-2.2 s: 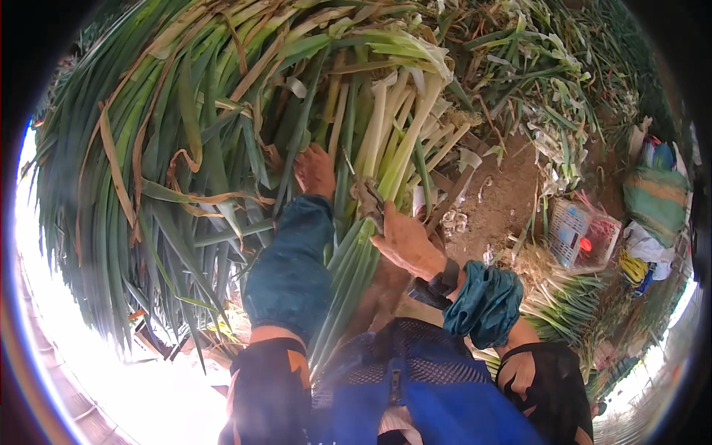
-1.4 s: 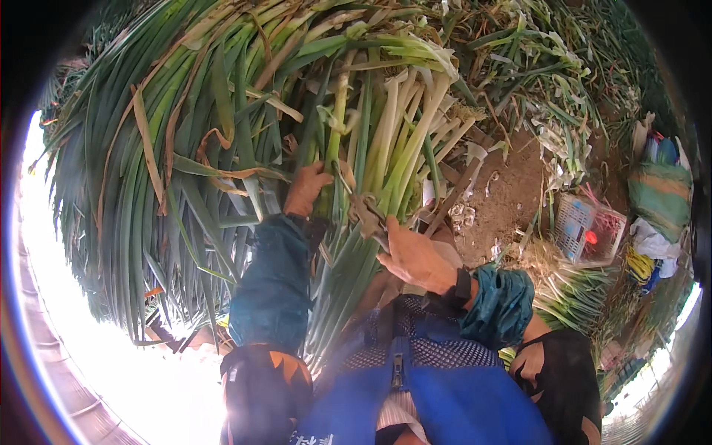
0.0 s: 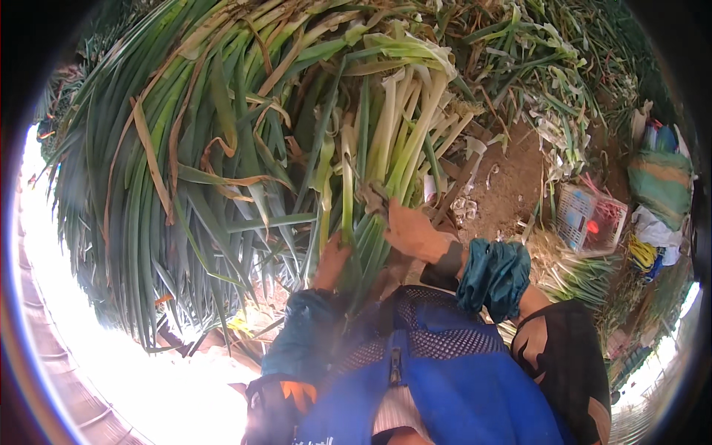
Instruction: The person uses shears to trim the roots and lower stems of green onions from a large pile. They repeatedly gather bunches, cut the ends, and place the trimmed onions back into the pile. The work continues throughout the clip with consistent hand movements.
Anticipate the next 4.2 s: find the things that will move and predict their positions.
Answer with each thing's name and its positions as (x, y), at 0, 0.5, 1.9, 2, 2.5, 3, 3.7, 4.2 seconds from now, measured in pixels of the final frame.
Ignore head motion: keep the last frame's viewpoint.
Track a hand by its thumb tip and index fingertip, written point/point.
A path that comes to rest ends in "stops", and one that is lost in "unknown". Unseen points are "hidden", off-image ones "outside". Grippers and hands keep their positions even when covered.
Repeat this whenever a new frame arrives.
metal shears: (373, 198) (377, 182) (412, 153) (395, 161) (397, 188) (389, 184) (361, 205) (378, 205)
green onion: (347, 219) (350, 218) (374, 185) (374, 185) hidden hidden hidden hidden
thick green onion: hidden hidden hidden hidden (169, 88) (278, 147) (325, 155) (306, 188)
thin green onion: hidden hidden hidden hidden (183, 77) (259, 122) (316, 125) (323, 126)
left hand: (347, 249)/(342, 232) (346, 254)/(343, 231) (355, 190)/(348, 163) (286, 121)/(273, 97) (191, 95)/(170, 82) (274, 165)/(262, 139) (305, 65)/(325, 61) (308, 210)/(295, 200)
right hand: (390, 223)/(396, 208) (389, 214)/(398, 196) (412, 189)/(425, 163) (406, 196)/(418, 169) (405, 223)/(417, 196) (402, 228)/(415, 188) (381, 235)/(388, 213) (396, 239)/(401, 218)

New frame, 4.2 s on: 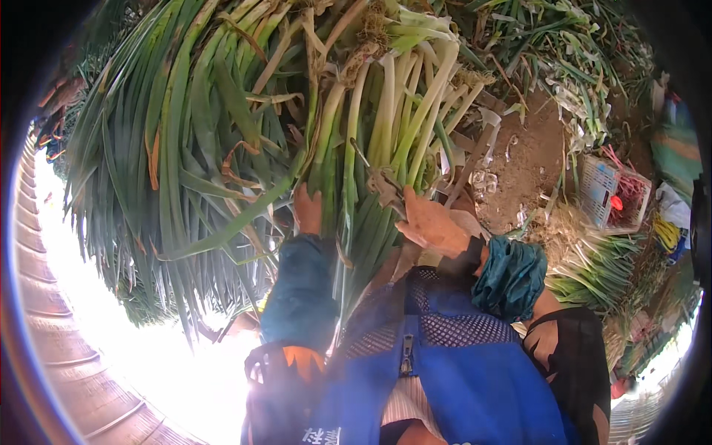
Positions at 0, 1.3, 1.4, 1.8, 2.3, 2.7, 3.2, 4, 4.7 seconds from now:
metal shears: (385, 187) (388, 155) (389, 146) (397, 129) (403, 129) (400, 137) (428, 156) (398, 183) (427, 121)
thick green onion: (316, 172) (342, 175) (342, 179) (343, 189) (350, 189) (348, 188) (403, 168) (414, 155) (414, 155)
green onion: (348, 184) (348, 184) (348, 184) (348, 184) (348, 184) (348, 184) (348, 184) (360, 115) (366, 126)
left hand: (319, 194)/(306, 185) (351, 186)/(338, 183) (350, 195)/(339, 190) (350, 207)/(347, 205) (360, 209)/(342, 203) (358, 206)/(342, 197) (396, 190)/(391, 173) (364, 132)/(363, 134) (360, 146)/(348, 139)
right hand: (405, 221)/(410, 198) (406, 192)/(414, 169) (406, 185)/(414, 162) (403, 171)/(419, 145) (410, 162)/(421, 149) (404, 171)/(418, 156) (438, 188)/(454, 164) (417, 225)/(426, 196) (430, 156)/(445, 139)

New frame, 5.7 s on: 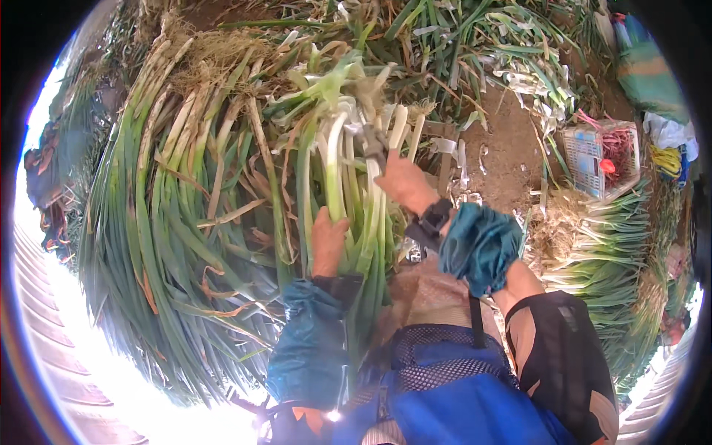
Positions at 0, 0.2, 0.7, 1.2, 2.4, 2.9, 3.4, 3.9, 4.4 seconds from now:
metal shears: (373, 145) (384, 179) (388, 164) (388, 164) (406, 167) (406, 154) (405, 170) (411, 175) (379, 181)
green onion: (335, 202) (346, 207) (358, 208) (354, 212) (376, 223) (379, 221) (381, 212) (386, 214) (361, 213)
left hand: (346, 222)/(337, 218) (355, 226)/(347, 220) (367, 232)/(358, 223) (365, 237)/(364, 218) (385, 247)/(382, 242) (393, 245)/(390, 238) (411, 248)/(395, 216) (396, 242)/(379, 227) (352, 241)/(341, 219)
right hand: (381, 184)/(394, 169) (394, 208)/(405, 191) (395, 197)/(409, 183) (396, 194)/(409, 182) (413, 192)/(425, 181) (415, 183)/(426, 174) (413, 195)/(424, 185) (419, 206)/(430, 190) (393, 213)/(403, 189)

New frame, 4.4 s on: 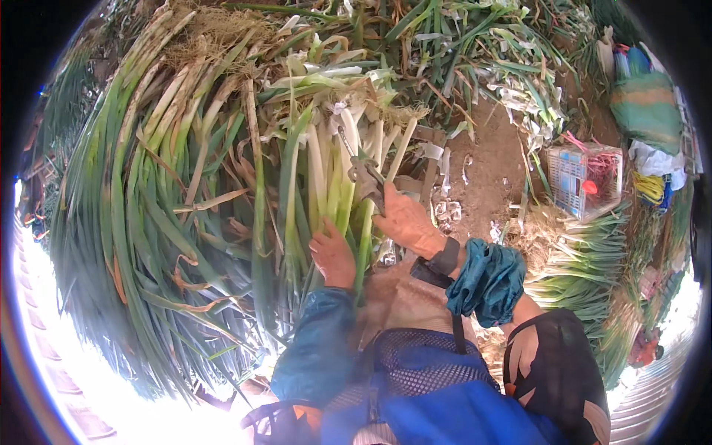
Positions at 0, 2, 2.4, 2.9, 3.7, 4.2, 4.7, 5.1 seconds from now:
metal shears: (366, 180) (364, 159) (313, 235) (330, 253) (324, 238) (324, 211) (327, 263) (318, 235)
thin green onion: (260, 184) (259, 207) (276, 212) (285, 222) (277, 213) (266, 193) (277, 240) (290, 268)
left hand: (331, 240)/(322, 216) (277, 220)/(267, 212) (270, 210)/(278, 211) (293, 228)/(285, 222) (280, 212)/(272, 209) (267, 170)/(260, 175) (292, 248)/(287, 244) (306, 281)/(298, 269)
right hand: (378, 214)/(390, 191) (372, 203)/(382, 180) (339, 271)/(341, 241) (353, 283)/(355, 254) (347, 270)/(349, 245) (347, 248)/(353, 224) (351, 296)/(351, 262) (337, 263)/(342, 234)

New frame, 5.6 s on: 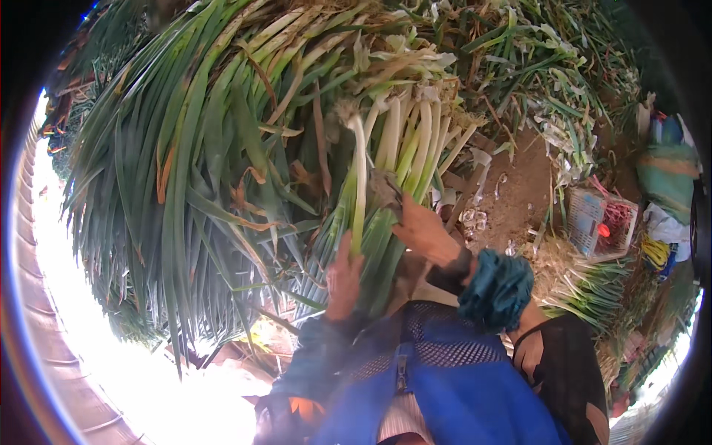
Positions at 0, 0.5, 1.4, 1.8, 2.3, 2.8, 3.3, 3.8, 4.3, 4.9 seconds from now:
metal shears: (385, 189) (405, 159) (398, 192) (400, 219) (368, 210) (366, 196) (389, 228) (382, 183) (408, 208) (382, 232)
thin green onion: (357, 234) (374, 196) hidden hidden hidden hidden hidden hidden hidden hidden
green onion: hidden hidden (254, 71) (350, 162) (335, 172) (338, 151) (353, 213) (357, 219) (385, 213) (375, 209)
green onion: hidden hidden (267, 77) (356, 168) (338, 185) stops
left hand: (360, 255)/(345, 230) (374, 220)/(365, 195) (260, 95)/(242, 81) (343, 187)/(326, 168) (317, 181)/(308, 165) (340, 167)/(325, 162) (354, 232)/(341, 225) (354, 238)/(346, 229) (378, 227)/(369, 224) (334, 199)/(322, 187)
right hand: (396, 225)/(406, 197) (411, 192)/(424, 168) (407, 228)/(416, 198) (410, 261)/(421, 227) (383, 241)/(390, 217) (385, 231)/(394, 209) (408, 262)/(417, 240) (402, 208)/(407, 190) (425, 235)/(433, 212) (399, 268)/(408, 244)

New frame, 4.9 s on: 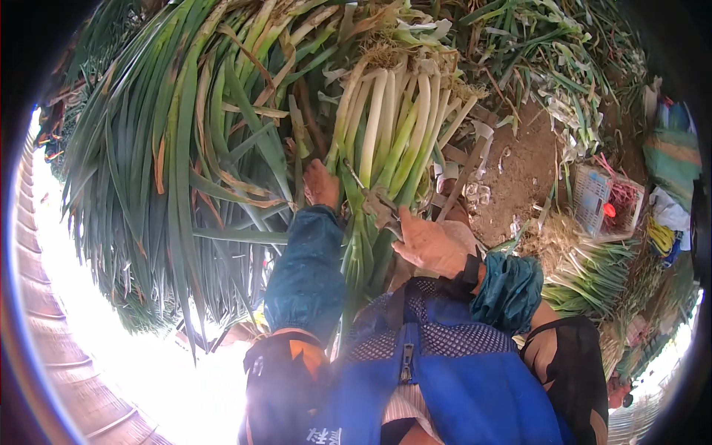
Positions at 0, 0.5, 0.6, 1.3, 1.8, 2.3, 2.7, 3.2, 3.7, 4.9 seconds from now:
metal shears: (379, 208) (386, 218) (381, 210) (390, 153) (387, 135) (393, 142) (383, 145) (406, 166) (403, 182) (412, 197)
green onion: (364, 178) (364, 178) (364, 178) (364, 178) (364, 178) (367, 196) (363, 203) (379, 222) (368, 219) hidden
green onion: (332, 161) (338, 167) (338, 168) (338, 178) (347, 183) (351, 195) (354, 199) (372, 220) (358, 218) hidden
bunch of green onions: hidden hidden hidden hidden hidden (228, 88) (228, 88) (228, 88) (188, 97) (332, 100)
left hand: (331, 176)/(318, 165) (342, 181)/(330, 166) (342, 181)/(329, 167) (341, 189)/(342, 170) (350, 204)/(347, 181) (356, 217)/(344, 193) (372, 220)/(347, 193) (381, 251)/(370, 222) (200, 117)/(179, 110) (334, 111)/(325, 94)
right hand: (398, 245)/(407, 220) (405, 256)/(413, 219) (399, 245)/(408, 210) (404, 194)/(412, 178) (401, 169)/(410, 152) (405, 174)/(415, 155) (398, 176)/(407, 151) (418, 196)/(427, 165) (415, 216)/(425, 184) (422, 236)/(432, 204)

